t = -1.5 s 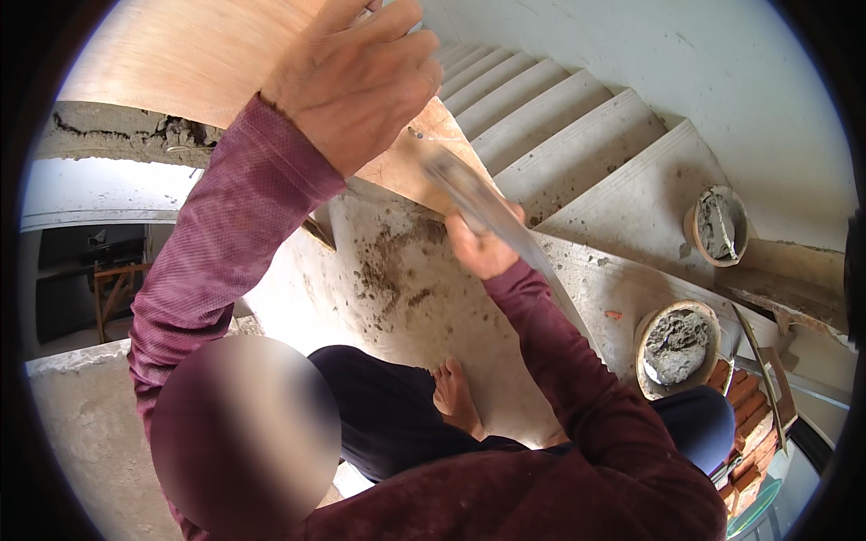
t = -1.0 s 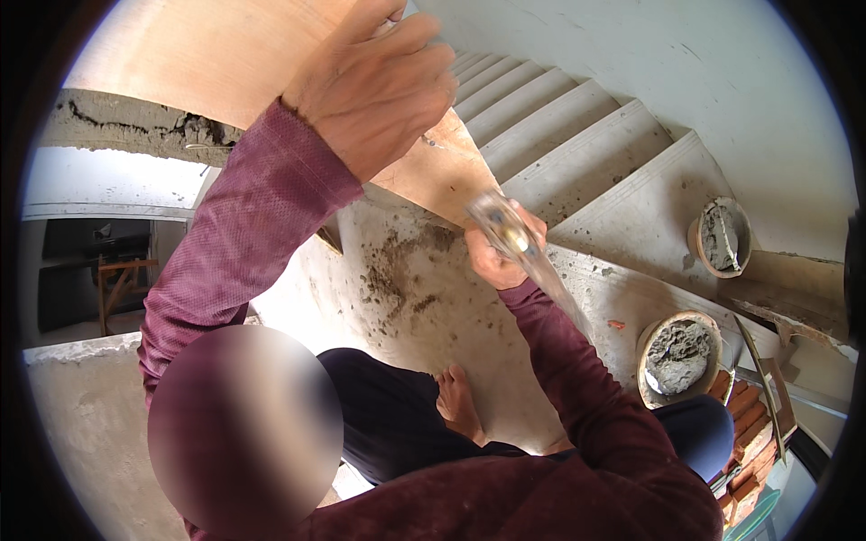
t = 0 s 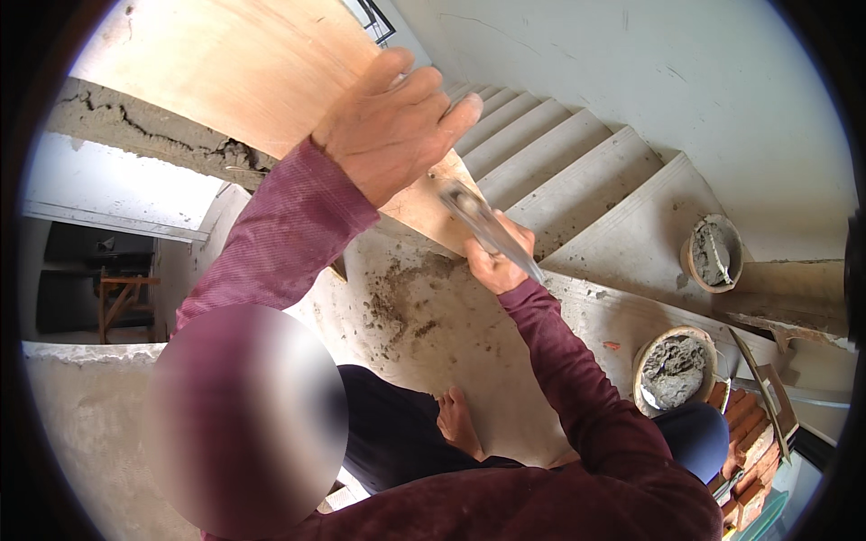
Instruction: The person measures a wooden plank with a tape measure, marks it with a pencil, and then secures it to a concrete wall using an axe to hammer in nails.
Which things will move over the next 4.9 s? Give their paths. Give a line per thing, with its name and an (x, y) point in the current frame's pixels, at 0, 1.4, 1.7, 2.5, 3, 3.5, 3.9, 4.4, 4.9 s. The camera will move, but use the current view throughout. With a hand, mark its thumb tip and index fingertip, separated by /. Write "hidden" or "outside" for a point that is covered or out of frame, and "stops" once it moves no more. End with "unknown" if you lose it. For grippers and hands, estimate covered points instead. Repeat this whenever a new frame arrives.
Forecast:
axe with wooden handle: (484, 230) (398, 131) (355, 97) hidden outside hidden hidden outside hidden
right hand: (477, 236)/(477, 223) (425, 192)/(438, 132) (380, 161)/(396, 102) unknown

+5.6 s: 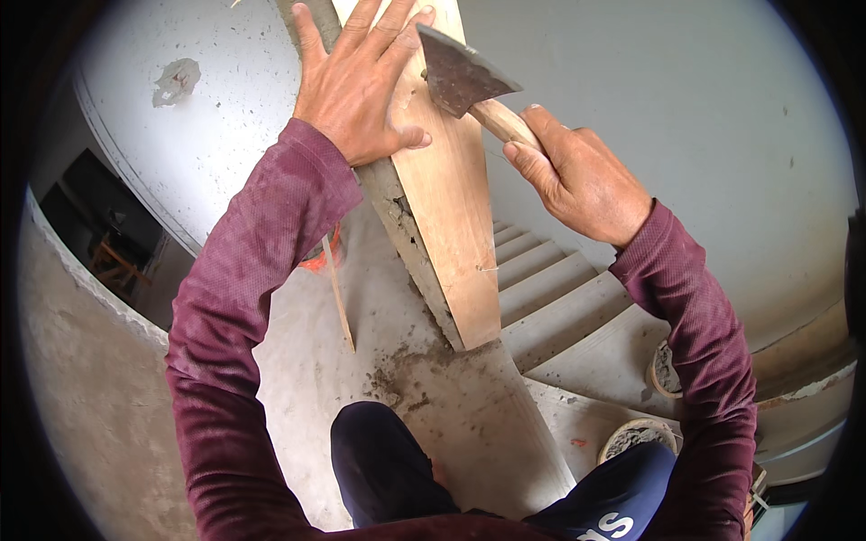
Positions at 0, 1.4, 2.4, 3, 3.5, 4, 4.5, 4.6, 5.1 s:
axe with wooden handle: (501, 119) (525, 357) outside hidden outside outside outside outside (605, 185)
left hand: (420, 127)/(418, 10) outside unknown
right hand: (514, 142)/(531, 142) (512, 370)/(515, 371) outside unknown

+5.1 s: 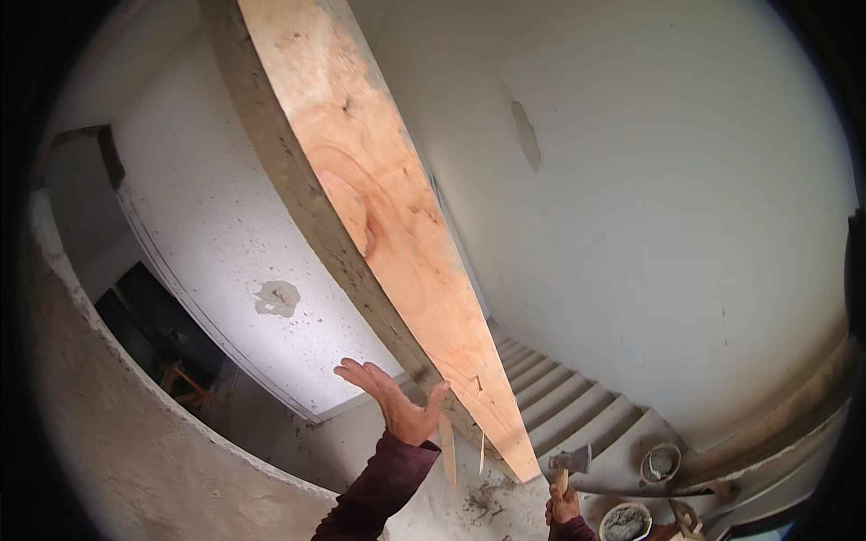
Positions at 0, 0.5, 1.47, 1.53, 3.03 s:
axe with wooden handle: (562, 480) (565, 451) (569, 340) (567, 329) (445, 178)
left hand: (448, 386)/(365, 363) (356, 22)/outside (363, 23)/outside (365, 24)/outside (360, 103)/(356, 53)
right hand: (555, 483)/(551, 495) (596, 461)/(599, 461) (582, 382)/(577, 362) (569, 352)/(564, 325) (456, 210)/(467, 214)

